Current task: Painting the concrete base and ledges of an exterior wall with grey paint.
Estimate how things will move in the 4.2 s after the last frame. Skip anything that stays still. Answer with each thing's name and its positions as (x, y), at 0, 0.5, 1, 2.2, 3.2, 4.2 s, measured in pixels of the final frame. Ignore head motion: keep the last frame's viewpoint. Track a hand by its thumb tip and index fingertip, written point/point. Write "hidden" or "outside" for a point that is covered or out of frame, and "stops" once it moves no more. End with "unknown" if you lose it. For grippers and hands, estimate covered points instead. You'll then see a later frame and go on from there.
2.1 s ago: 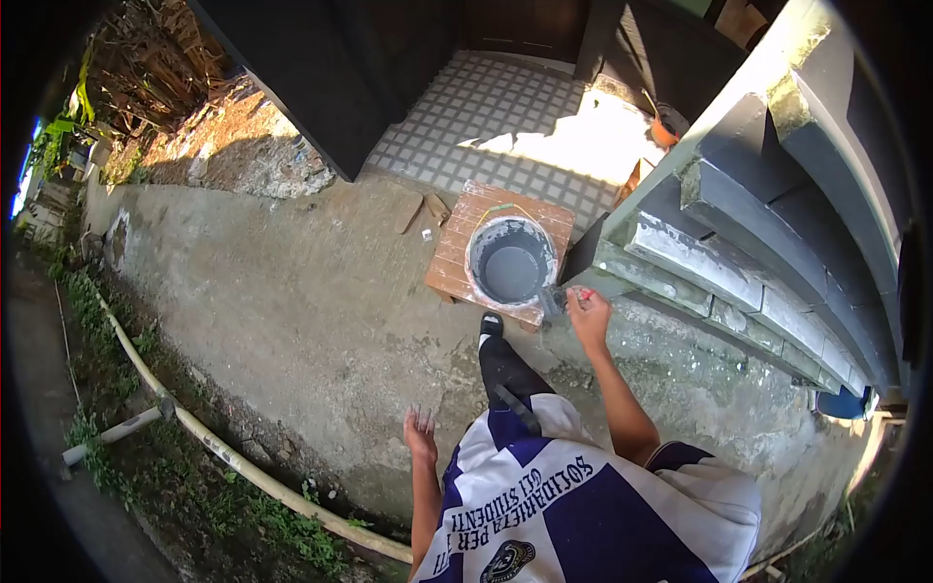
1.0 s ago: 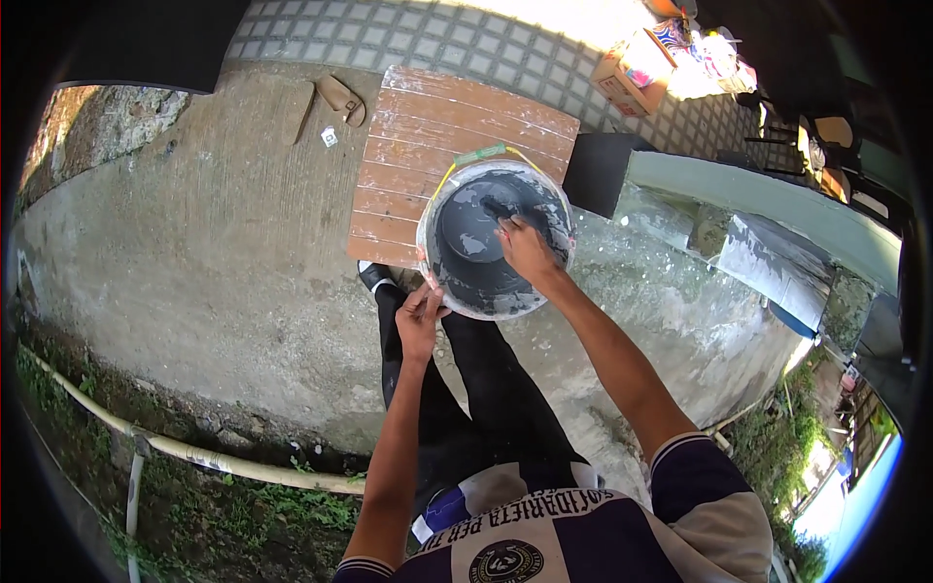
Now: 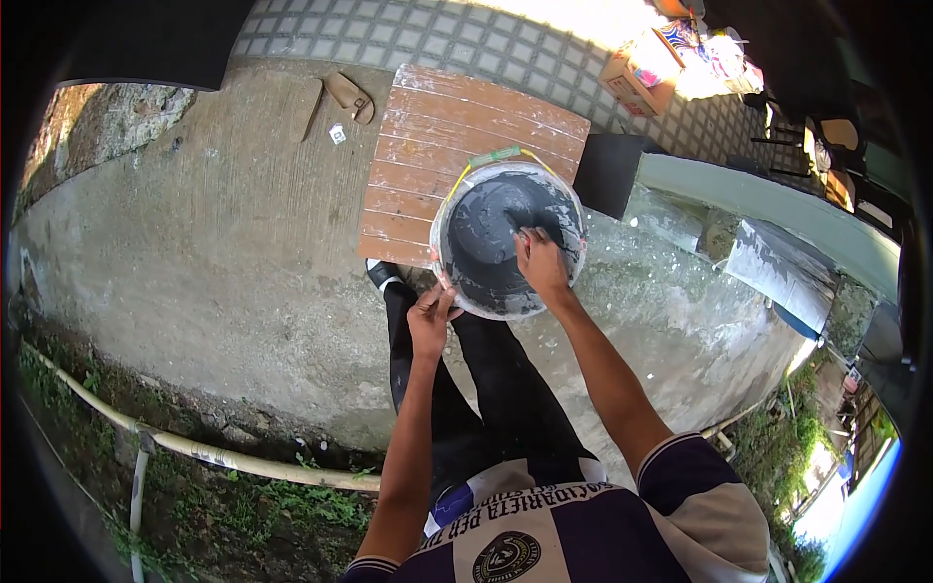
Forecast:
paintbrush coated in grey paint: (518, 223) (516, 221) (509, 234) (498, 214) (508, 238) (530, 261)
left hand: (450, 291)/(450, 280) (450, 291)/(449, 278) (452, 291)/(449, 275) (457, 290)/(457, 278) (463, 284)/(463, 278) (465, 288)/(469, 289)
right hand: (518, 237)/(523, 235) (515, 243)/(520, 233) (511, 243)/(516, 240) (500, 233)/(502, 227) (518, 248)/(518, 238) (543, 251)/(546, 262)

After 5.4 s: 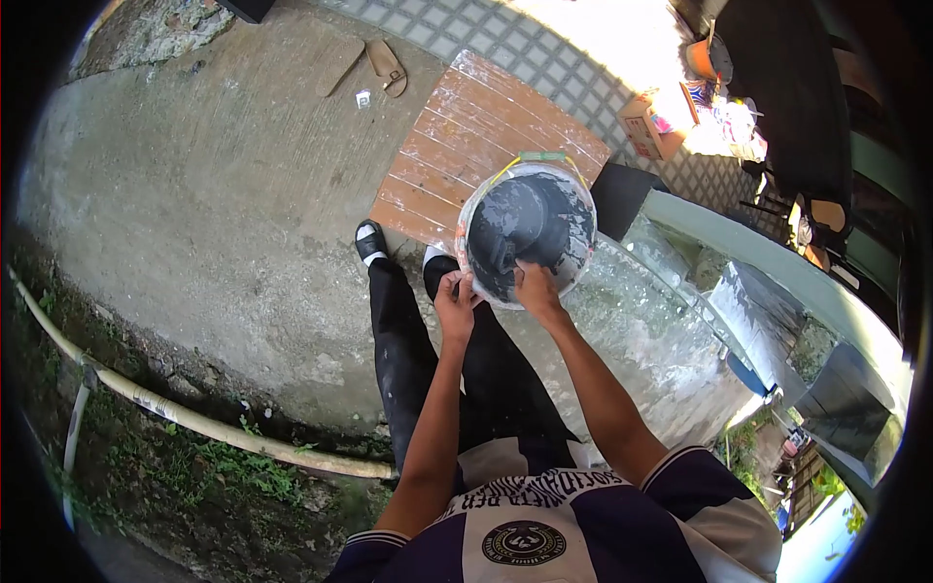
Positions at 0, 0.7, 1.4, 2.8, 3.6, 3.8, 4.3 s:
paintbrush coated in grey paint: (512, 261) (510, 254) (527, 215) (517, 249) (501, 273) (526, 254) (522, 252)
right hand: (521, 265)/(521, 256) (527, 262)/(520, 249) (541, 233)/(532, 214) (529, 263)/(529, 252) (501, 274)/(509, 267) (526, 236)/(534, 241) (520, 229)/(527, 234)

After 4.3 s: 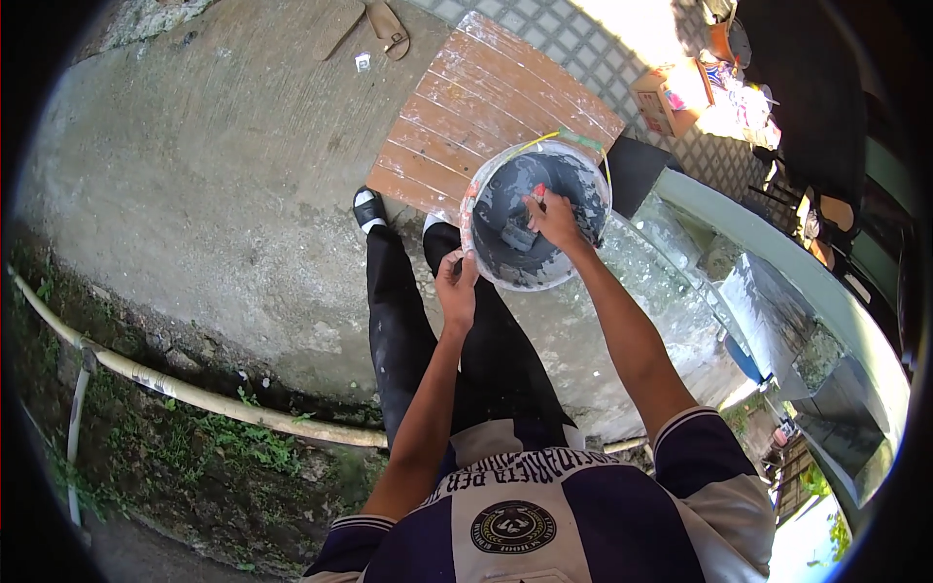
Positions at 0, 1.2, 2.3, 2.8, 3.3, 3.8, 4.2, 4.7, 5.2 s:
paintbrush coated in grey paint: (525, 224) (514, 232) (533, 240) (528, 245) (575, 234) (532, 227) (531, 233) (591, 350) (625, 412)
left hand: (466, 258)/(468, 251) (489, 276)/(499, 264) (498, 275)/(514, 261) (494, 274)/(508, 260) (476, 271)/(483, 266) (359, 282)/(363, 268) (348, 257)/(353, 245) (346, 261)/(344, 240) (395, 295)/(393, 281)
right hand: (523, 201)/(531, 206) (534, 244)/(535, 244) (537, 234)/(553, 245) (543, 254)/(540, 251) (576, 242)/(580, 248) (524, 246)/(527, 238) (514, 253)/(522, 244) (578, 359)/(566, 353) (617, 421)/(609, 419)

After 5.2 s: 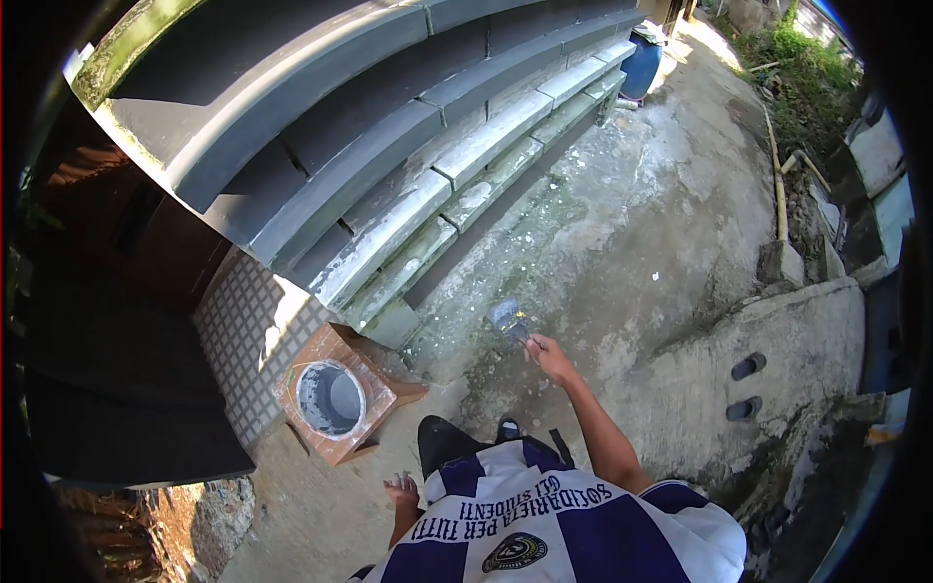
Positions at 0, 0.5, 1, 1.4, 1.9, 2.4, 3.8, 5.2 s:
paintbrush coated in grey paint: (518, 331) (514, 261) (527, 197) (487, 172) (443, 146) (418, 157) (419, 144) (420, 177)
left hand: (378, 483)/(387, 480) (411, 426)/(419, 422) (475, 339)/(472, 340) (545, 348)/(539, 351) (576, 329)/(570, 330) (592, 333)/(589, 334) (581, 332)/(584, 330) (574, 339)/(580, 338)
right hand: (530, 340)/(527, 350) (525, 274)/(527, 277) (537, 206)/(541, 211) (504, 175)/(502, 180) (469, 153)/(456, 144) (446, 152)/(428, 160) (436, 140)/(441, 148) (439, 177)/(446, 174)

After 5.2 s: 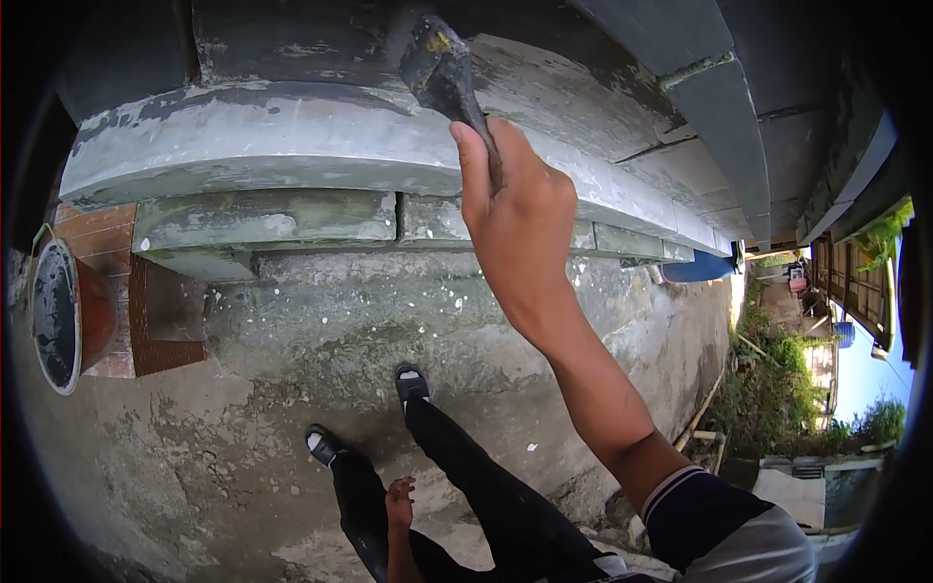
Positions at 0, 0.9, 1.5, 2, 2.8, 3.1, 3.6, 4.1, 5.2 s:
paintbrush coated in grey paint: (450, 87) (645, 108) (584, 40) (616, 79) (631, 135) (667, 152) (670, 165) (455, 110) (646, 159)
left hand: (404, 482)/(411, 481) (413, 431)/(408, 430) (412, 418)/(406, 422) (418, 425)/(411, 429) (420, 427)/(415, 433) (426, 427)/(422, 432) (422, 428)/(420, 433) stops
right hand: (488, 135)/(505, 148) (628, 136)/(644, 147) (592, 108)/(580, 65) (630, 143)/(624, 105) (628, 192)/(644, 167) (645, 179)/(655, 160) (674, 203)/(676, 192) (500, 171)/(507, 140) (644, 187)/(637, 195)

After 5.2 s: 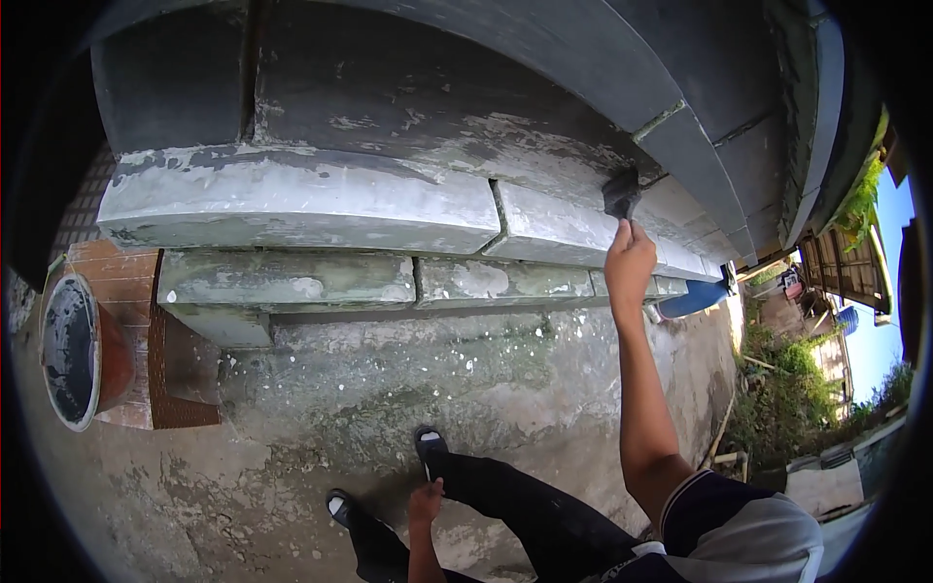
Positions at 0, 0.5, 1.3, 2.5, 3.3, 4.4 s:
paintbrush coated in grey paint: (622, 200) (597, 171) (672, 196) (657, 198) (620, 233) (629, 191)
right hand: (624, 224)/(620, 233) (609, 210)/(610, 199) (663, 238)/(673, 220) (655, 225)/(642, 219) (644, 244)/(635, 257) (628, 240)/(640, 212)

